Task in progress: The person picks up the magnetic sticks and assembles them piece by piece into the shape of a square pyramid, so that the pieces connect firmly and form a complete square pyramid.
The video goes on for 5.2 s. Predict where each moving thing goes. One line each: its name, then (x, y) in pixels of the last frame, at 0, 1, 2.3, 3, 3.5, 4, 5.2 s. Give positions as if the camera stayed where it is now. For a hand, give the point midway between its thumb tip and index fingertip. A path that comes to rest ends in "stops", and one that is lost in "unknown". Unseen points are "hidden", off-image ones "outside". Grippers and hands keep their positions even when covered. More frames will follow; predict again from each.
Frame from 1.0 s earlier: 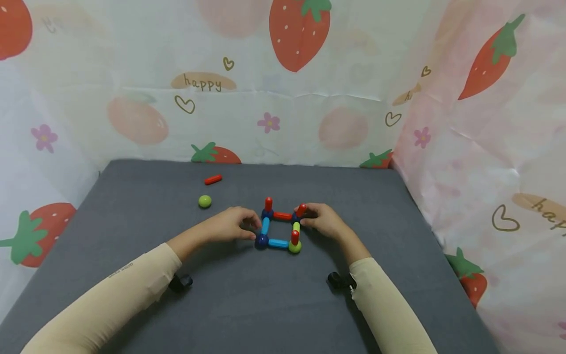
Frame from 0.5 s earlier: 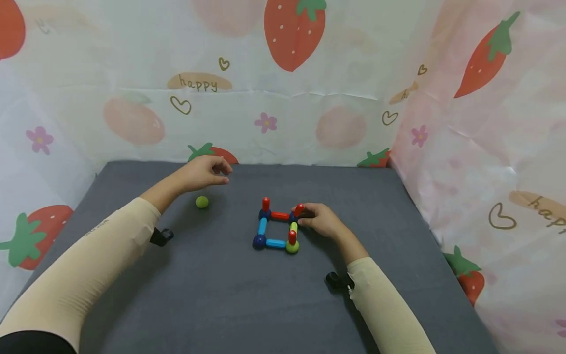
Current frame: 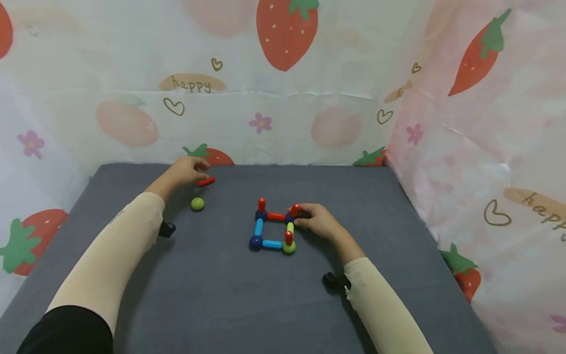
red magnetic stick: (206, 182) (206, 181) (240, 212) (257, 232) (251, 238) (245, 242) (244, 242)
multicolored magnetic stick-and-ball frame: (274, 230) (274, 230) (274, 230) (274, 230) (267, 233) (262, 237) (260, 238)
left hand: (211, 172) (207, 182) (241, 212) (256, 231) (251, 238) (245, 242) (245, 241)
right hand: (287, 213) (287, 214) (286, 213) (286, 213) (277, 213) (272, 215) (270, 236)

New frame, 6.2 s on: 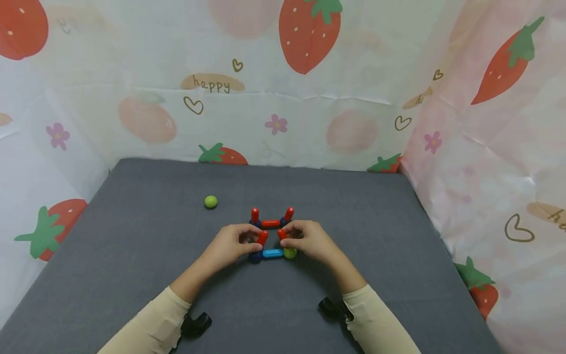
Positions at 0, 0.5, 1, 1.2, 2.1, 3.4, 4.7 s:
left hand: (262, 236) (263, 237) (263, 237) (262, 236) (259, 234) (261, 216) (265, 222)
right hand: (278, 234) (277, 233) (278, 233) (278, 233) (276, 234) (285, 210) (275, 221)

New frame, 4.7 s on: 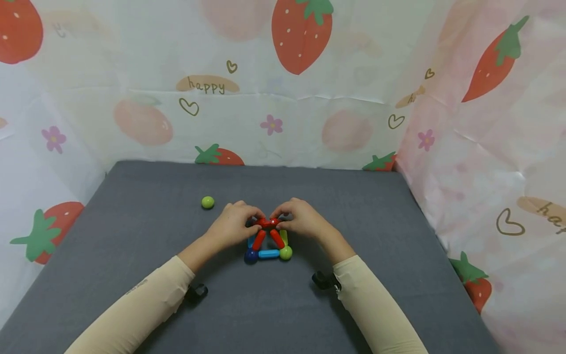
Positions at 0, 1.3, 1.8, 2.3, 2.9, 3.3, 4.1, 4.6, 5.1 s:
left hand: (262, 221) (262, 222) (262, 222) (262, 222) (261, 221) (251, 214) (216, 194) (213, 198) (213, 199)
right hand: (271, 220) (270, 222) (271, 221) (285, 228) (283, 247) stops

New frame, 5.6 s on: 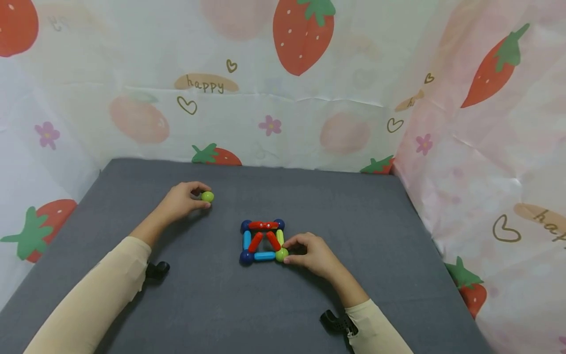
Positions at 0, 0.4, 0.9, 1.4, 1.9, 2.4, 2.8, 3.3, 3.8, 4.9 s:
green magnetic ball: (208, 197) (219, 196) (238, 201) (255, 214) (265, 223) (266, 228) stops
left hand: (213, 196) (223, 195) (241, 201) (257, 213) (267, 220) (268, 225) (268, 225) (267, 225) (256, 221) (245, 245)

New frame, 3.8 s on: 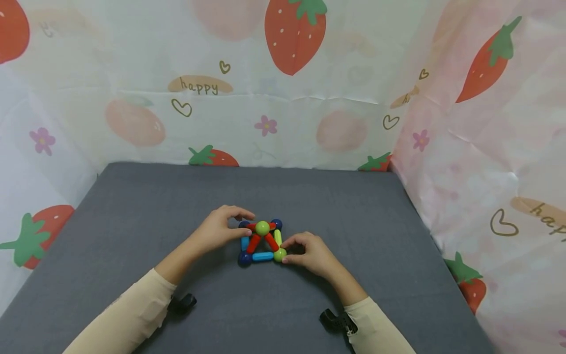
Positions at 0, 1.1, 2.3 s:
red magnetic stick: (254, 243) (253, 243) (250, 228)
green magnetic ball: (262, 228) (262, 228) (259, 214)
multicolored magnetic stick-and-ball frame: (262, 241) (261, 241) (258, 227)
left hand: (253, 222) (243, 246) (241, 234)
right hand: (278, 248) (277, 248) (272, 235)

